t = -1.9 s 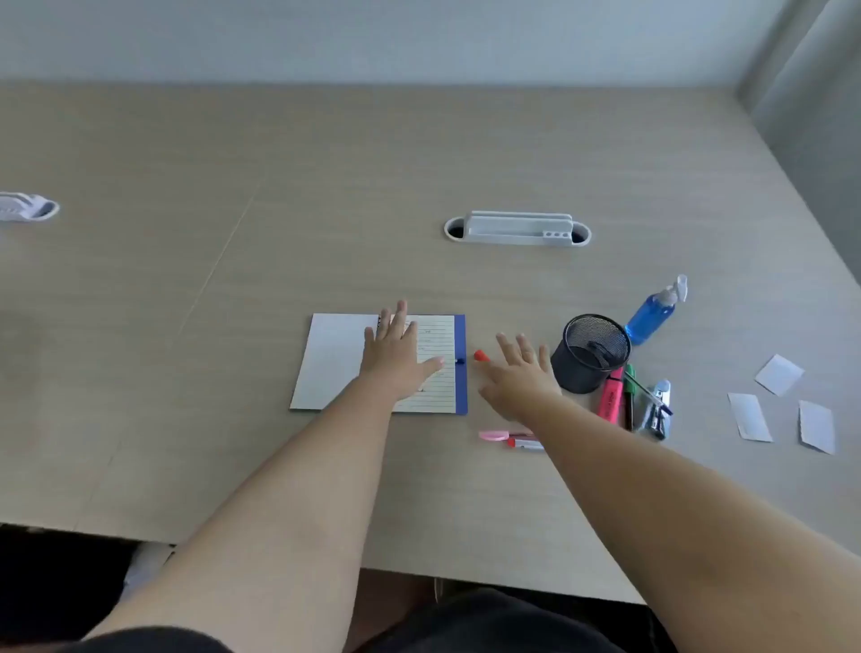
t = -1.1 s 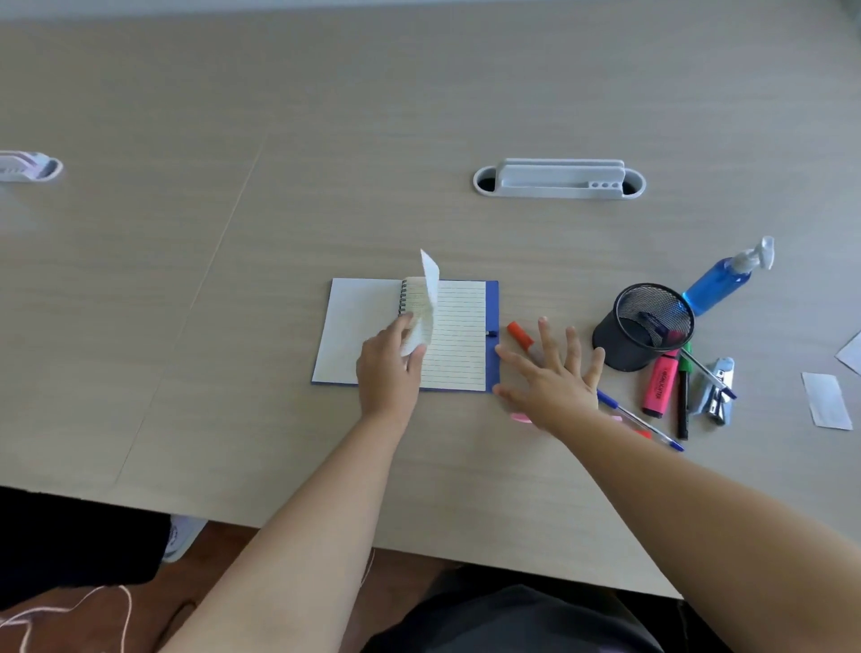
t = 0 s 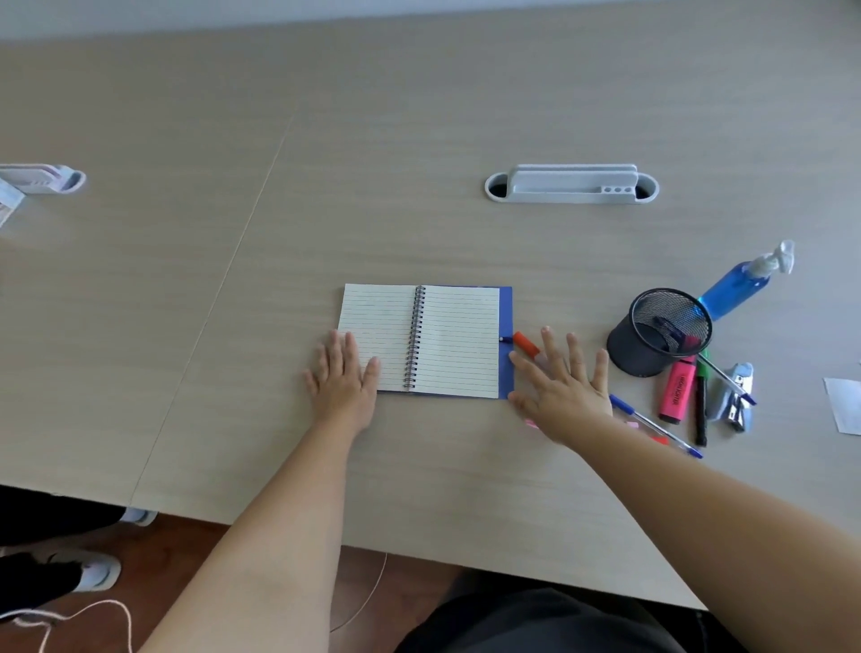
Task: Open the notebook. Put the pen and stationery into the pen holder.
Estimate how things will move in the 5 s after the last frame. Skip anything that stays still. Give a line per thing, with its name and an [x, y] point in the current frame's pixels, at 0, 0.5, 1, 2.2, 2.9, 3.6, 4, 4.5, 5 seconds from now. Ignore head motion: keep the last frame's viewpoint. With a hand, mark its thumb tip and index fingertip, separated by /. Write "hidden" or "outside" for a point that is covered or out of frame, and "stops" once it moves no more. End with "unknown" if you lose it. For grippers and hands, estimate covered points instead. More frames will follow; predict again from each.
thick orange-capped marker: [535, 354] [543, 359] [671, 328] [706, 317] stops
pink pen: [538, 424] [538, 424] [575, 407] [666, 299] stops
slim orange-capped pen: [651, 435] [651, 435] [651, 435] [645, 441] [631, 263] [689, 338] stops
blue ballpoint pen: [655, 425] [655, 425] [655, 425] [641, 412] [769, 325] [687, 296] stops
blue ballpoint pen: [728, 380] [728, 380] [728, 380] [728, 380] [729, 378] [729, 376] [733, 369] [851, 325] [732, 300]
pink highlighter: [678, 386] [678, 386] [678, 386] [678, 386] [678, 386] [678, 386] [682, 377] [684, 371] [689, 323]
left hand: [371, 360]/[345, 336] [527, 427]/[536, 395] [550, 402]/[544, 401] [625, 424]/[617, 396] [608, 303]/[605, 293] [653, 309]/[620, 279] [687, 404]/[663, 386] [685, 401]/[684, 388] [672, 309]/[631, 278]
right hand: [512, 390]/[516, 348] [559, 372]/[565, 357] [634, 355]/[653, 338] [665, 406]/[662, 410] [754, 327]/[780, 321] [741, 382]/[747, 372] [745, 373]/[731, 374] [792, 334]/[798, 334] [732, 290]/[730, 285]

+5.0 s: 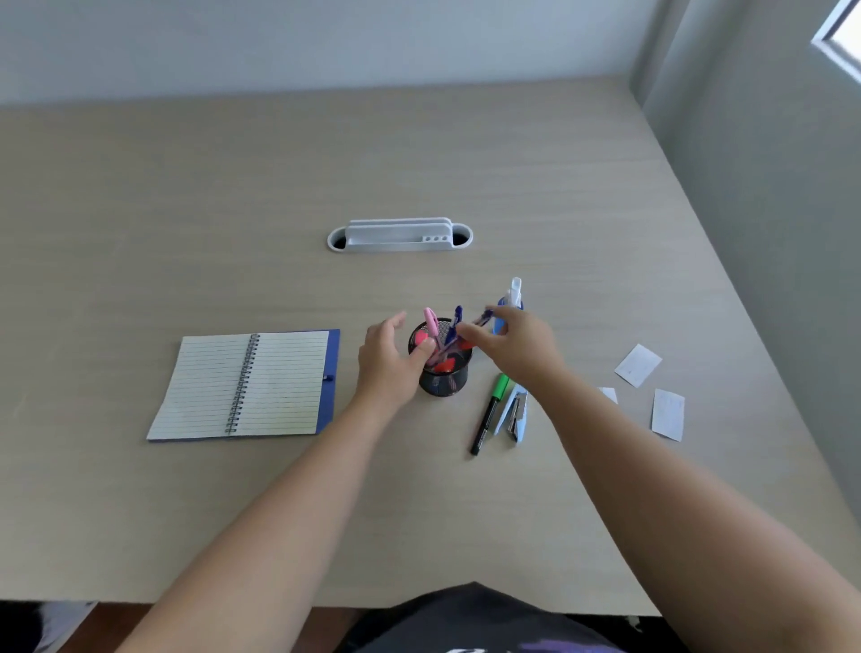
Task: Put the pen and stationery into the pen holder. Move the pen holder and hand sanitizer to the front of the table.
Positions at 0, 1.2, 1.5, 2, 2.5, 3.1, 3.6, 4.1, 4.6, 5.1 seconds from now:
thick orange-capped marker: [456, 346] [456, 346] [456, 346] [456, 346] [456, 346] [442, 297] [441, 240] [438, 229] stops
pink pen: [433, 327] [433, 327] [433, 327] [433, 327] [433, 327] [430, 274] [431, 223] [430, 216] stops
slim orange-capped pen: [445, 365] [445, 365] [445, 365] [445, 365] [445, 365] [417, 311] [419, 254] [416, 242] stops
blue ballpoint pen: [455, 324] [455, 324] [455, 324] [455, 324] [455, 324] [437, 281] [437, 228] [434, 218] stops
blue ballpoint pen: [471, 330] [472, 353] [472, 353] [472, 353] hidden hidden hidden hidden hidden hidden
pink highlighter: [424, 341] [424, 341] [424, 341] [424, 341] [424, 341] [411, 292] [414, 237] [414, 229] stops
green-capped black marker: [490, 413] [464, 411] [399, 334] [452, 367] [452, 367] [407, 315] [409, 255] [405, 242] stops
light blue stapler: [514, 411] [551, 385] [509, 370] [494, 353] [469, 347] [429, 317] [428, 261] [426, 250] stops
black mesh pen holder: [441, 358] [441, 358] [441, 358] [439, 356] [434, 354] [419, 306] [421, 256] [419, 246] stops
blue hand sanitizer bottle: [509, 304] [509, 304] [509, 304] [509, 304] [509, 304] [509, 304] [509, 304] [509, 304] [509, 304] [480, 270]
left hand: [431, 340]/[407, 316] [472, 431]/[482, 414] [414, 346]/[414, 333] [441, 382]/[422, 309] [440, 383]/[420, 290] [403, 320]/[387, 268] [404, 262]/[393, 222] [398, 253]/[391, 225] [409, 317]/[396, 291] [411, 311]/[393, 283]
right hand: [461, 322]/[481, 317] [546, 366]/[548, 368] [512, 351]/[513, 355] [497, 345]/[504, 344] [463, 352]/[472, 329] [439, 324]/[441, 303] [447, 274]/[445, 246] [442, 284]/[441, 247] [487, 340]/[521, 321] [469, 288]/[484, 269]

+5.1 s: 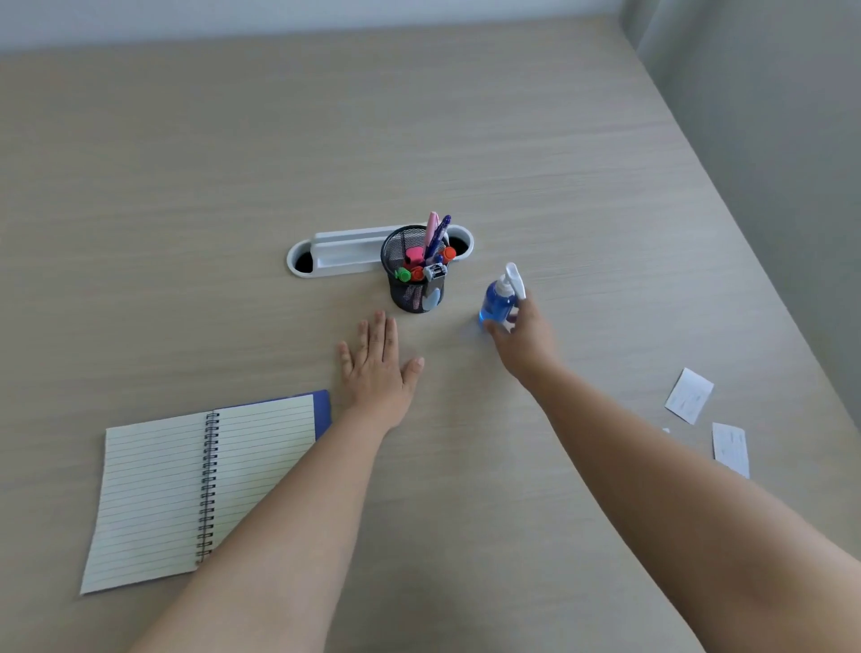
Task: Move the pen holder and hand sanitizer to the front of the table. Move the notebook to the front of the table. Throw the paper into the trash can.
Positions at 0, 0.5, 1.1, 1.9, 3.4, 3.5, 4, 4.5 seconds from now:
blue spiral notebook: [209, 487] [209, 487] [209, 487] [267, 422] [292, 335] stops
blue hand sanitizer bottle: [500, 299] [471, 243] [467, 251] stops
white paper slip: [662, 453] [662, 453] [662, 453] [662, 453] [662, 453] [662, 453] [666, 456] [702, 407]
left hand: [416, 354]/[385, 317] [414, 355]/[383, 317] [322, 429]/[300, 389] [278, 465]/[277, 422] [546, 437]/[557, 391] [597, 445]/[604, 402] [680, 483]/[652, 425] [709, 441]/[717, 386]
right hand: [486, 319]/[500, 292] [458, 267]/[471, 247] [421, 415]/[416, 383] [357, 476]/[348, 429] [619, 452]/[615, 413] [668, 470]/[670, 431] [738, 470]/[765, 465] [747, 475]/[785, 460]

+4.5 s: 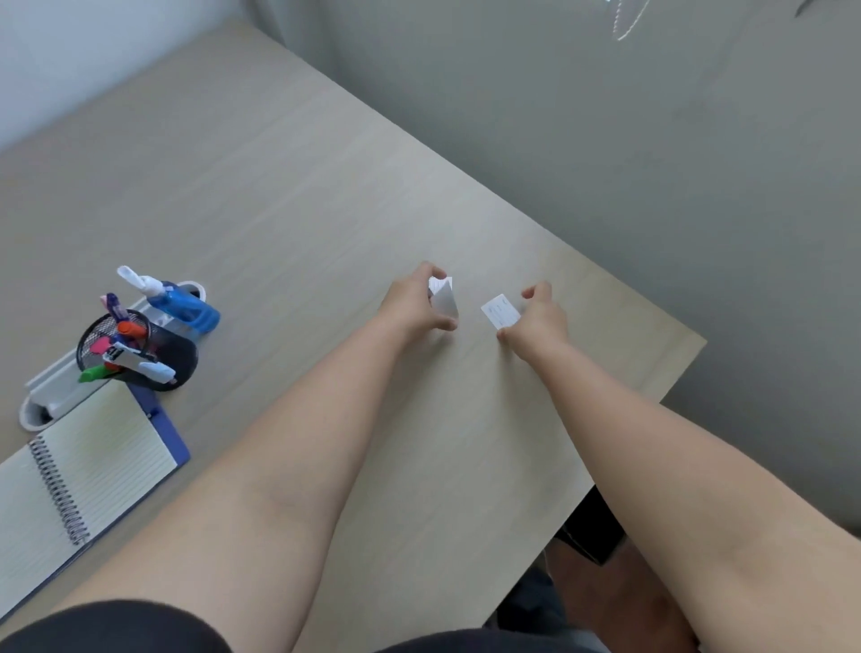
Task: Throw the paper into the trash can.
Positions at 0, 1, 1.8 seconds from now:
white paper slip: [441, 292] [448, 311] [642, 476]
white paper slip: [445, 302] [454, 302] [657, 482]
white paper slip: [500, 312] [534, 326] [697, 478]
left hand: [456, 326]/[443, 279] [474, 328]/[453, 291] [651, 472]/[658, 446]
right hand: [505, 330]/[526, 300] [513, 348]/[533, 341] [697, 502]/[696, 488]

